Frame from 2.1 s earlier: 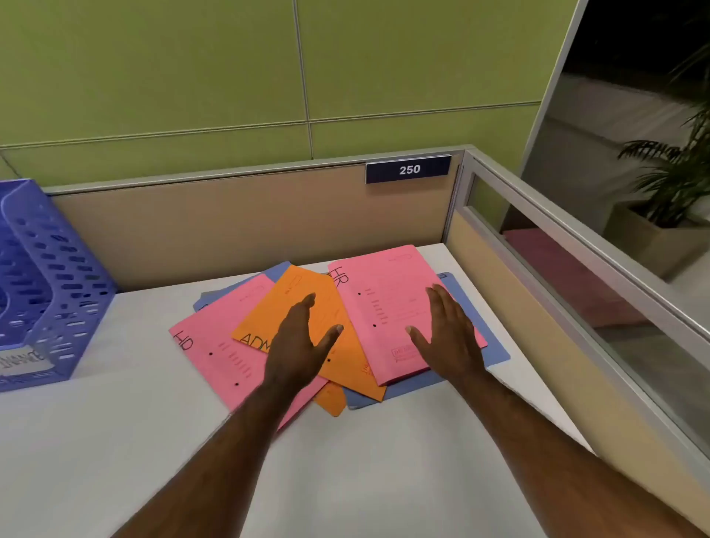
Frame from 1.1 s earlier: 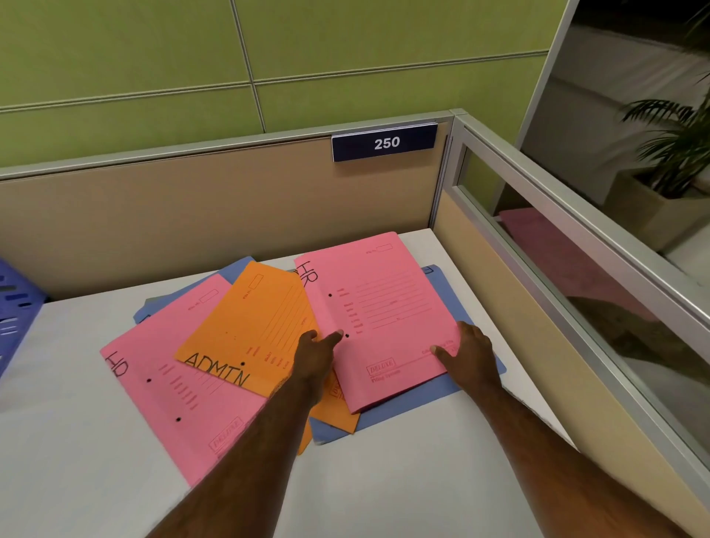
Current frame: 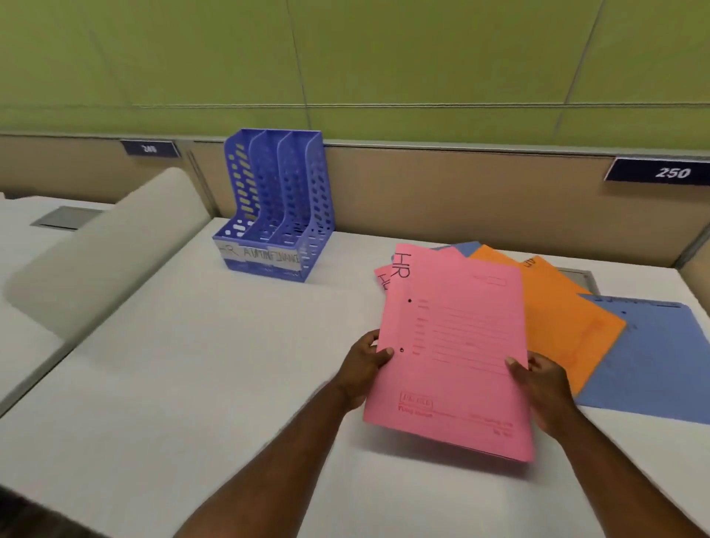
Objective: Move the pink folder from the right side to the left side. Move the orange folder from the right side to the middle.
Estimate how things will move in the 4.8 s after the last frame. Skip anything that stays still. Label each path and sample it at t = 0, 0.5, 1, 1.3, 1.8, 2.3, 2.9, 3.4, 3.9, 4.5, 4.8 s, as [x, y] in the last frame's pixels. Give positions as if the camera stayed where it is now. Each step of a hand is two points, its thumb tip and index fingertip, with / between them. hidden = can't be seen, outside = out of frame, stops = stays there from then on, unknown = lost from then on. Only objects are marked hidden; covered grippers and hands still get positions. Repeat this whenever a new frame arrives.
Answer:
pink HR folder: [455, 342] [285, 370] [219, 393] [209, 399] [204, 402] [179, 385] stops
orange ADMIN folder: [549, 322] [549, 322] [549, 322] [549, 322] [549, 322] [549, 322] [549, 322] [549, 322] [542, 302] [535, 313] [490, 330]
left hand: [385, 353]/[388, 340] [193, 390]/[201, 369] [114, 403]/[116, 386] [101, 405]/[100, 388] [103, 386]/[99, 373] [247, 362]/[247, 344] [435, 336]/[430, 319] [489, 328]/[466, 319] [487, 318]/[486, 324] [467, 313]/[462, 301] [416, 316]/[416, 304]
right hand: [499, 362]/[498, 356] [316, 392]/[318, 383] [226, 422]/[220, 413] [203, 436]/[199, 427] [191, 430]/[210, 425] [325, 400]/[338, 386] [533, 371]/[542, 351] [593, 331]/[622, 312] [587, 335]/[612, 315] [583, 316]/[590, 311] [530, 340]/[527, 338]

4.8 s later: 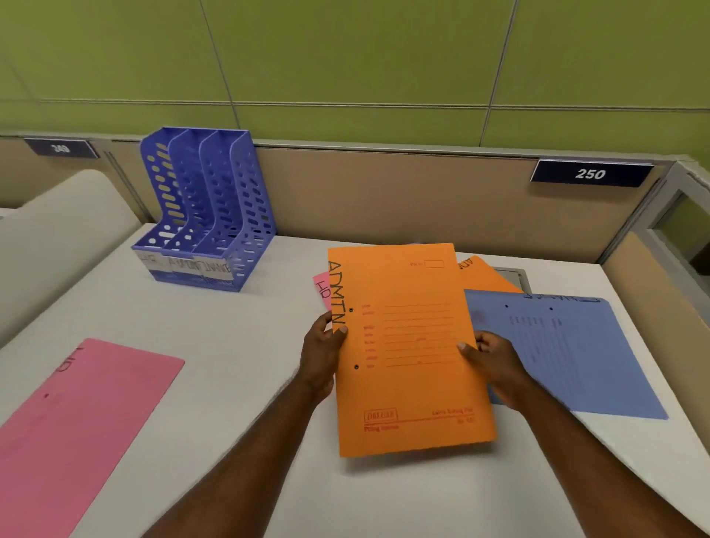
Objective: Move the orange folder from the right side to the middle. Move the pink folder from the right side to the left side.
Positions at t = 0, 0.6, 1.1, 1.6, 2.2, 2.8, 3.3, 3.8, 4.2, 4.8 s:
orange ADMIN folder: [406, 342] [248, 432] [193, 472] [194, 478] [202, 432] stops
pink HR folder: [322, 288] [322, 288] [322, 288] [322, 288] [322, 288] [322, 288] [395, 307] [379, 313] [288, 351] [115, 428]
left hand: [339, 329]/[341, 315] [181, 412]/[182, 391] [141, 451]/[144, 420] [156, 450]/[144, 414] [268, 379]/[256, 347] [354, 335]/[335, 317] [356, 330]/[343, 324] [329, 329]/[330, 317] [231, 355]/[243, 339] [53, 418]/[48, 396]
right hand: [455, 346]/[453, 344] [289, 453]/[299, 452] [227, 500]/[246, 501] [228, 492]/[265, 492] [366, 406]/[391, 383] [445, 331]/[465, 309] [441, 335]/[458, 316] [431, 322]/[446, 310] [351, 354]/[356, 346] [172, 438]/[173, 436]

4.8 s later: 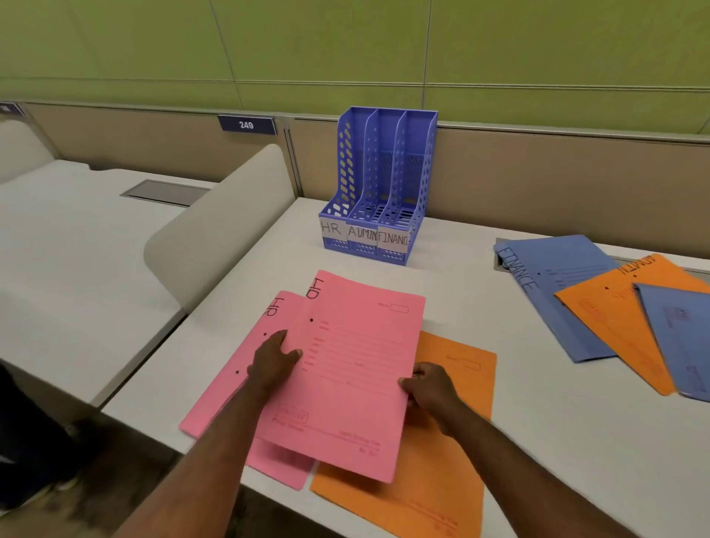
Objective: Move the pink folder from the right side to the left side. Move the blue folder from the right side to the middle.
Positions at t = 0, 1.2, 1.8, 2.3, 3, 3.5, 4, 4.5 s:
pink HR folder: [349, 366] [278, 351] stops
blue FINANCE folder: [682, 338] [682, 338] [682, 338] [682, 338] [682, 338] outside outside outside
left hand: [296, 350]/[282, 332] [299, 322]/[290, 304] [527, 320]/[522, 296] [669, 321]/[665, 297] [705, 315]/[676, 284] [707, 306]/[662, 290] outside/[681, 290] [668, 299]/[641, 322]
right hand: [401, 382]/[399, 382] [369, 370]/[372, 374] [635, 379]/[646, 366] outside outside outside outside outside

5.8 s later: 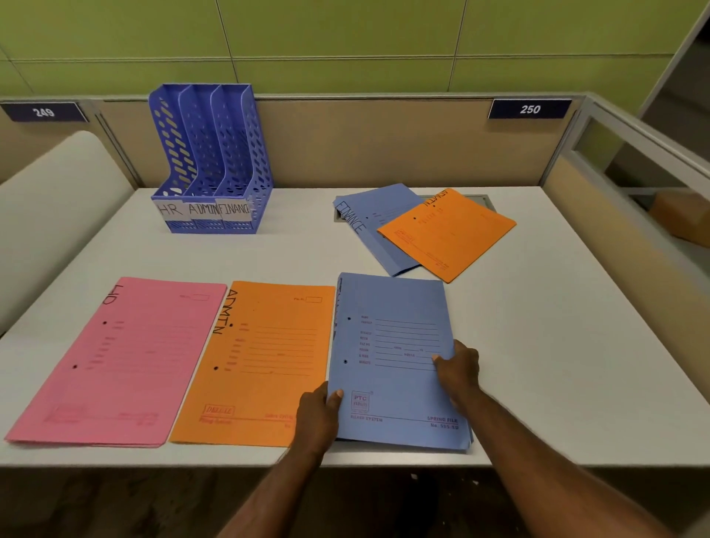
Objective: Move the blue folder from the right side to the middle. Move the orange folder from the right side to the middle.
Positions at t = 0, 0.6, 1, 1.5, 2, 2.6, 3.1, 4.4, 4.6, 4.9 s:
orange ADMIN folder: [447, 232] [447, 232] [447, 232] [447, 232] [458, 219] [453, 207] [415, 192] [275, 344] [274, 347] [275, 353]
left hand: [339, 388]/[344, 388] [341, 369]/[327, 355] [373, 293]/[358, 274] [406, 242]/[393, 226] [407, 230]/[391, 219] [393, 207]/[396, 208] [348, 226]/[347, 223] [194, 383]/[197, 369] [192, 384]/[196, 372] [205, 365]/[192, 356]
right hand: [435, 356]/[446, 347] [432, 346]/[455, 342] [455, 295]/[478, 289] [470, 263]/[491, 258] [456, 267]/[482, 253] [460, 253]/[481, 245] [444, 228]/[449, 221] [314, 350]/[324, 343] [312, 350]/[324, 349] [317, 335]/[332, 338]

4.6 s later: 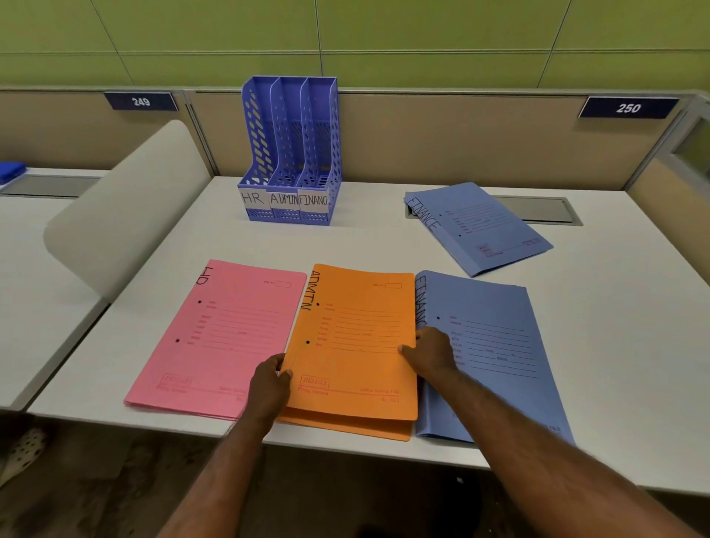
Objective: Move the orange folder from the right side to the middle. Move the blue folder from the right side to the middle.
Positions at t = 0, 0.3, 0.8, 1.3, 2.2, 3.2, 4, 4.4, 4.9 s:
orange ADMIN folder: [355, 338] [355, 344] [340, 338] stops
blue FINANCE folder: [475, 225] [475, 225] [475, 225] [475, 225] [478, 228] [483, 248] [487, 348] [487, 358] [482, 341]
left hand: [287, 367]/[288, 355] [300, 350]/[285, 340] [395, 284]/[383, 270] [458, 242]/[439, 230] [455, 231]/[446, 237] [452, 261]/[446, 247] [444, 372]/[438, 343] [443, 364]/[425, 335] [373, 320]/[349, 289]
right hand: [401, 344]/[411, 344] [407, 330]/[421, 334] [477, 281]/[489, 273] [531, 246]/[546, 235] [528, 248]/[542, 241] [535, 273]/[540, 268] [541, 394]/[556, 387] [534, 378]/[568, 366] [444, 317]/[460, 293]

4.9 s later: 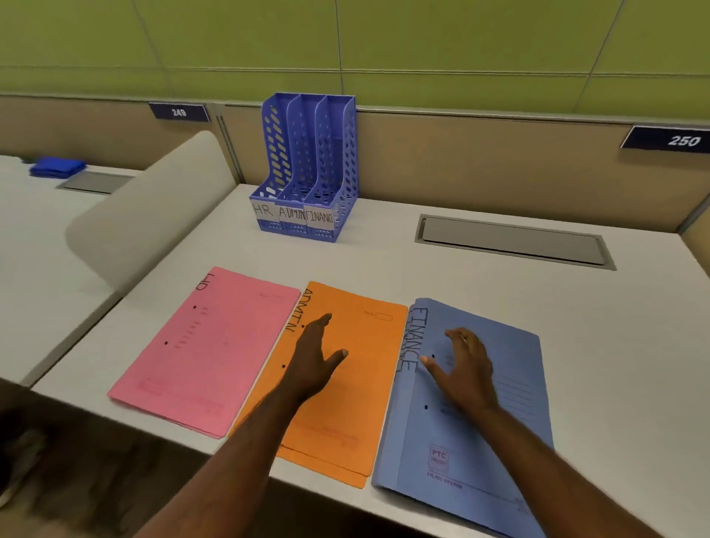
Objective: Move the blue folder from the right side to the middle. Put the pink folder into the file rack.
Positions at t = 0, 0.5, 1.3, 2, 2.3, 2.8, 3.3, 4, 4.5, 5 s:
pink HR folder: [211, 344] [211, 344] [211, 344] [220, 304] [226, 262] [221, 178] [199, 97] [234, 76] [255, 103] [266, 125]
left hand: [344, 352]/[327, 316] [234, 329]/[221, 302] [178, 338]/[169, 317] [149, 294]/[153, 285] [156, 256]/[158, 248] [163, 179]/[166, 175] [151, 112]/[145, 99] [210, 107]/[209, 100] [243, 127]/[240, 119] [258, 158]/[254, 146]
right hand: [424, 358]/[448, 334] [301, 341]/[318, 313] [227, 364]/[269, 332] [224, 312]/[275, 282] [240, 265]/[270, 248] [236, 169]/[268, 144] [207, 78]/[237, 65] [206, 64]/[252, 32] [229, 94]/[257, 46] [229, 114]/[245, 68]

